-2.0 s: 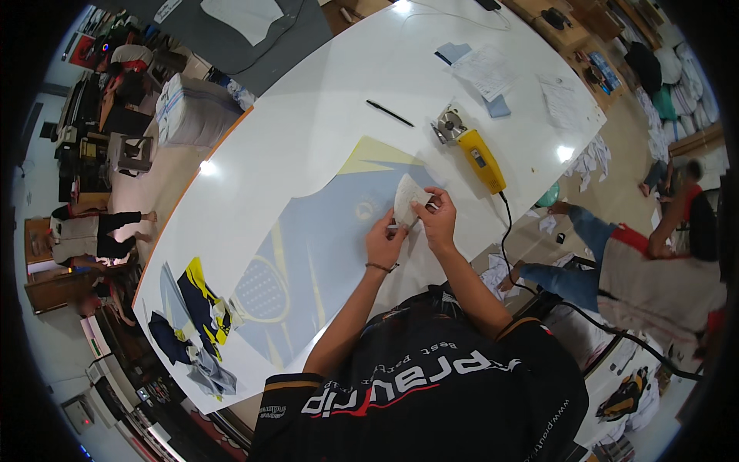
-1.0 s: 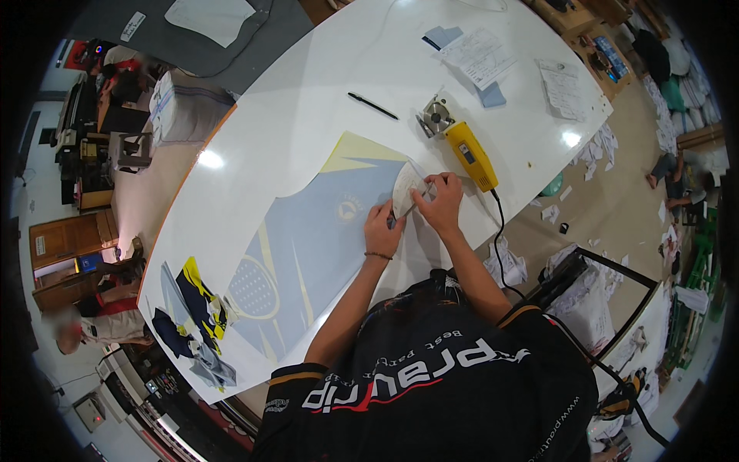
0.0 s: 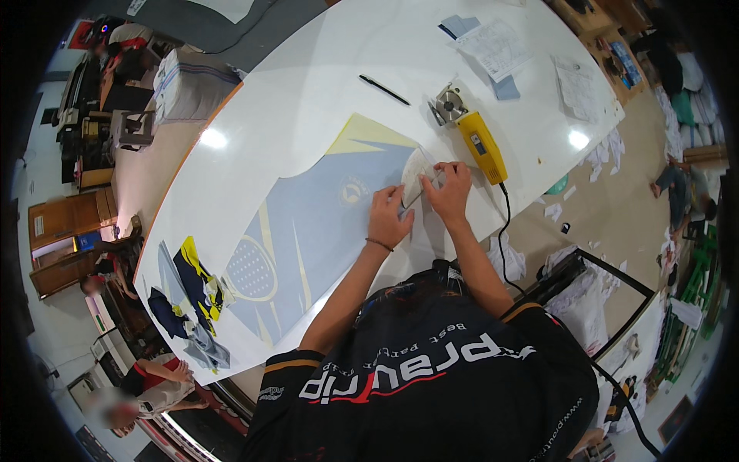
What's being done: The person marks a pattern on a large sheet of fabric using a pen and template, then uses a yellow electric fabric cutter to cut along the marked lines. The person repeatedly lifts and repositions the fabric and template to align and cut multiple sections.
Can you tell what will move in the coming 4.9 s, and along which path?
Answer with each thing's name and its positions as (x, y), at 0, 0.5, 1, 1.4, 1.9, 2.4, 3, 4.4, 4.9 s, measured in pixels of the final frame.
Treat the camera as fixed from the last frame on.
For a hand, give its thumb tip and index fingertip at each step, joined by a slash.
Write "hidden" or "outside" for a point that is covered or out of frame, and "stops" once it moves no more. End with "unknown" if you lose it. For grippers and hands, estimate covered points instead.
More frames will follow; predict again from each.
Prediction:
curved paper template: (413, 176) (417, 169) (421, 173) (418, 182) (414, 191) (414, 162) (415, 154) (283, 155) (283, 155)
black pen: (385, 90) (380, 87) (404, 135) (402, 183) (403, 163) (385, 79) stops
yellow electric fabric cutter: (476, 139) (476, 139) (476, 139) (476, 139) (476, 139) (476, 139) (470, 133) (428, 257) (421, 248)
left hand: (412, 213)/(405, 187) (435, 213)/(422, 186) (452, 208)/(432, 183) (454, 208)/(436, 186) (451, 210)/(434, 185) (433, 182)/(430, 167) (421, 177)/(419, 162) (258, 265)/(251, 258) (259, 267)/(253, 260)
right hand: (424, 179)/(437, 169) (388, 104)/(394, 90) (401, 151)/(402, 151) (407, 201)/(407, 196) (404, 176)/(404, 173) (401, 89)/(399, 81) (463, 123)/(487, 115) (441, 267)/(457, 227) (436, 256)/(454, 214)

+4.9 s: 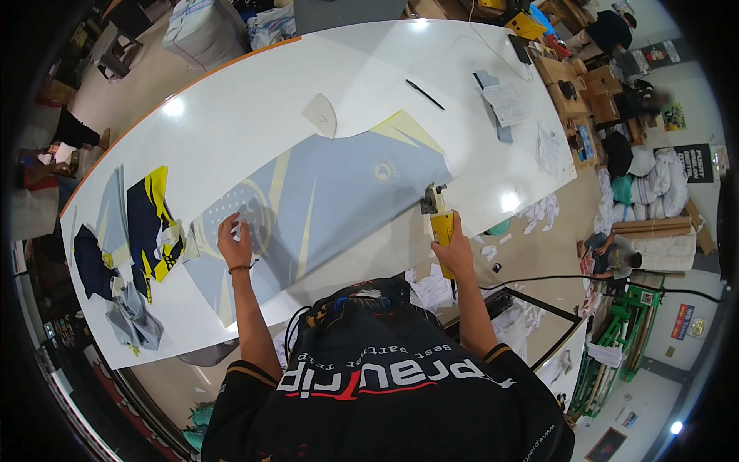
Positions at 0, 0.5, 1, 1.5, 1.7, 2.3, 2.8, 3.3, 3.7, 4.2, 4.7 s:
yellow electric fabric cutter: (441, 225) (437, 215) (433, 200) (443, 181) (454, 171) (484, 154) (483, 146) stops
printed jersey panel with pale blue reverse: (323, 204) (323, 204) (323, 204) (323, 204) (323, 204) (309, 205) (256, 239) (119, 311) (125, 304) stops
navy and yellow jersey panel with pale reverse: (152, 229) (152, 229) (152, 229) (152, 229) (152, 229) (152, 229) (152, 229) (152, 229) (146, 223) (129, 237) (224, 279)
small pale blue fabric offcut: hidden hidden hidden hidden hidden hidden (436, 178) (462, 255) hidden hidden hidden
left hand: (243, 223)/(238, 214) (248, 226)/(246, 217) (243, 223)/(242, 215) (229, 225)/(229, 218) (223, 229)/(222, 221) (305, 230)/(261, 222) (178, 272)/(172, 274) (127, 265)/(116, 272) (148, 232)/(146, 233) (54, 239)/(55, 220) (285, 243)/(261, 232)
right hand: (435, 244)/(457, 210) (429, 234)/(455, 204) (425, 212)/(455, 191) (432, 185)/(457, 180) (444, 172)/(464, 175) (483, 157)/(481, 158) (449, 154)/(462, 139) (458, 242)/(467, 233) (343, 229)/(344, 211) (173, 265)/(175, 245) (224, 239)/(210, 249)

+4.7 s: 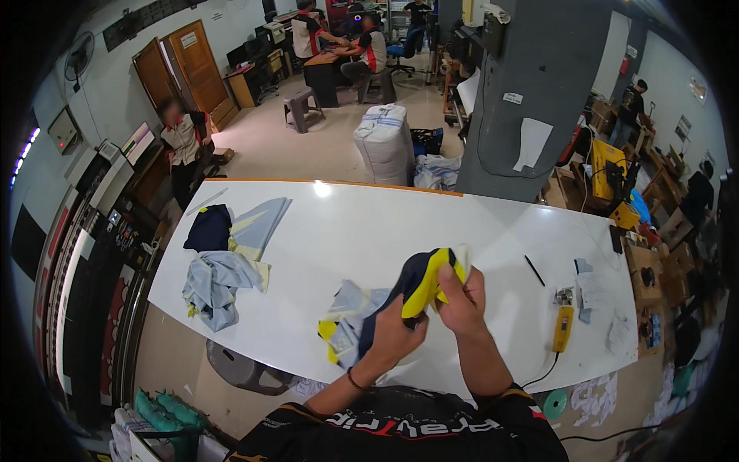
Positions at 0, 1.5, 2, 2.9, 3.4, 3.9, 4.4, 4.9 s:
navy and yellow jersey panel with pale reverse: (387, 306) (374, 275) (394, 313) (422, 261) (419, 280) (414, 286) (414, 305) (418, 307)
left hand: (424, 316)/(416, 300) (415, 309)/(417, 298) (324, 268)/(312, 258) (219, 233)/(214, 211) (300, 330)/(302, 322) (303, 344)/(301, 332) (282, 357)/(279, 355) (282, 303)/(278, 310)
right hand: (443, 269)/(426, 273) (462, 310)/(451, 300) (507, 342)/(505, 324) (613, 275)/(606, 265) (520, 334)/(522, 327) (503, 360)/(508, 353) (516, 374)/(519, 368) (535, 336)/(538, 333)

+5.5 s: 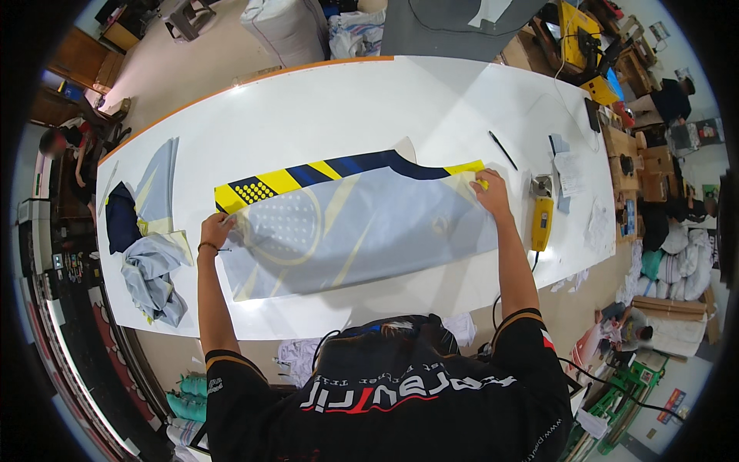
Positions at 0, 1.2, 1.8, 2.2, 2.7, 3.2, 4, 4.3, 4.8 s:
navy and yellow jersey panel with pale reverse: (358, 225) (359, 227) (358, 218) (359, 215) (360, 211) (351, 208) (340, 214) (349, 216) (330, 247)
left hand: (234, 221)/(229, 220) (231, 223)/(227, 225) (222, 203)/(218, 204) (225, 189)/(221, 193) (227, 184)/(222, 191) (228, 179)/(222, 189) (240, 248)/(228, 250) (234, 264)/(230, 270) (219, 294)/(207, 292)
right hand: (472, 184)/(475, 175) (468, 191)/(467, 181) (480, 170)/(485, 168) (481, 168)/(486, 164) (483, 165)/(488, 163) (483, 164)/(487, 160) (459, 211)/(475, 196) (460, 222)/(478, 206) (444, 242)/(460, 226)

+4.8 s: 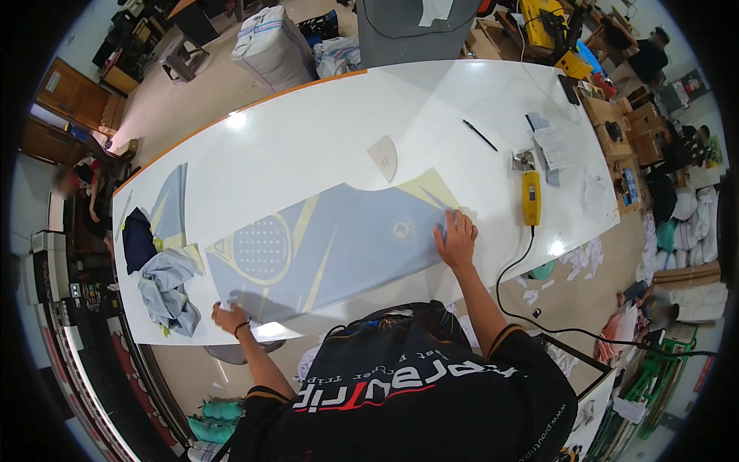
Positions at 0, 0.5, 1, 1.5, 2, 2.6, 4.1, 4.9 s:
curved paper template: (383, 156) (383, 156) (383, 156) (383, 156) (393, 144) (498, 253) (451, 246) (453, 244)
left hand: (232, 302)/(221, 301) (260, 274)/(238, 272) (419, 272)/(423, 257) (430, 249)/(436, 224) (285, 246)/(262, 236) (431, 252)/(441, 232) (431, 266)/(430, 254) (430, 269)/(433, 253)
right hand: (437, 229)/(449, 212) (436, 217)/(448, 209) (471, 249)/(479, 251) (453, 229)/(462, 224) (370, 160)/(392, 144) (502, 248)/(505, 236) (456, 250)/(468, 247) (459, 248)/(471, 245)

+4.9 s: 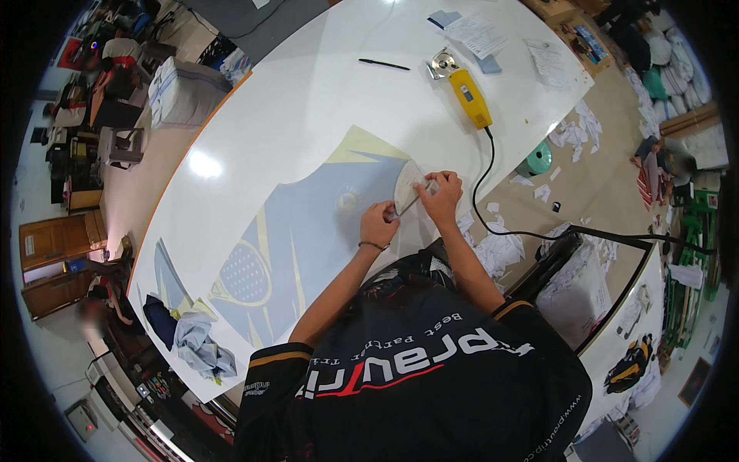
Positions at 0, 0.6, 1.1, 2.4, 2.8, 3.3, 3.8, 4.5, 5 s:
curved paper template: (406, 187) (407, 183) (410, 182) hidden hidden (404, 183) (408, 174) (402, 162) (377, 150)
black pen: (385, 65) (385, 65) (385, 65) (391, 199) (390, 192) (397, 104) (391, 86) stops
yellow electric fabric cutter: (464, 91) (464, 91) (464, 91) (464, 91) (464, 91) (464, 91) (462, 80) (471, 127) (476, 229)
left hand: (398, 221)/(394, 204) (410, 220)/(408, 201) (427, 223)/(416, 199) (449, 223)/(423, 197) (447, 223)/(422, 196) (430, 205)/(419, 194) (415, 192)/(416, 176) (406, 177)/(406, 172) (376, 144)/(372, 143)
right hand: (416, 187)/(428, 178) (416, 186)/(428, 178) (442, 107)/(448, 99) (400, 214)/(398, 210) (396, 201)/(396, 198) (412, 118)/(412, 111) (445, 92)/(467, 85) (455, 141)/(473, 137) (461, 242)/(482, 233)

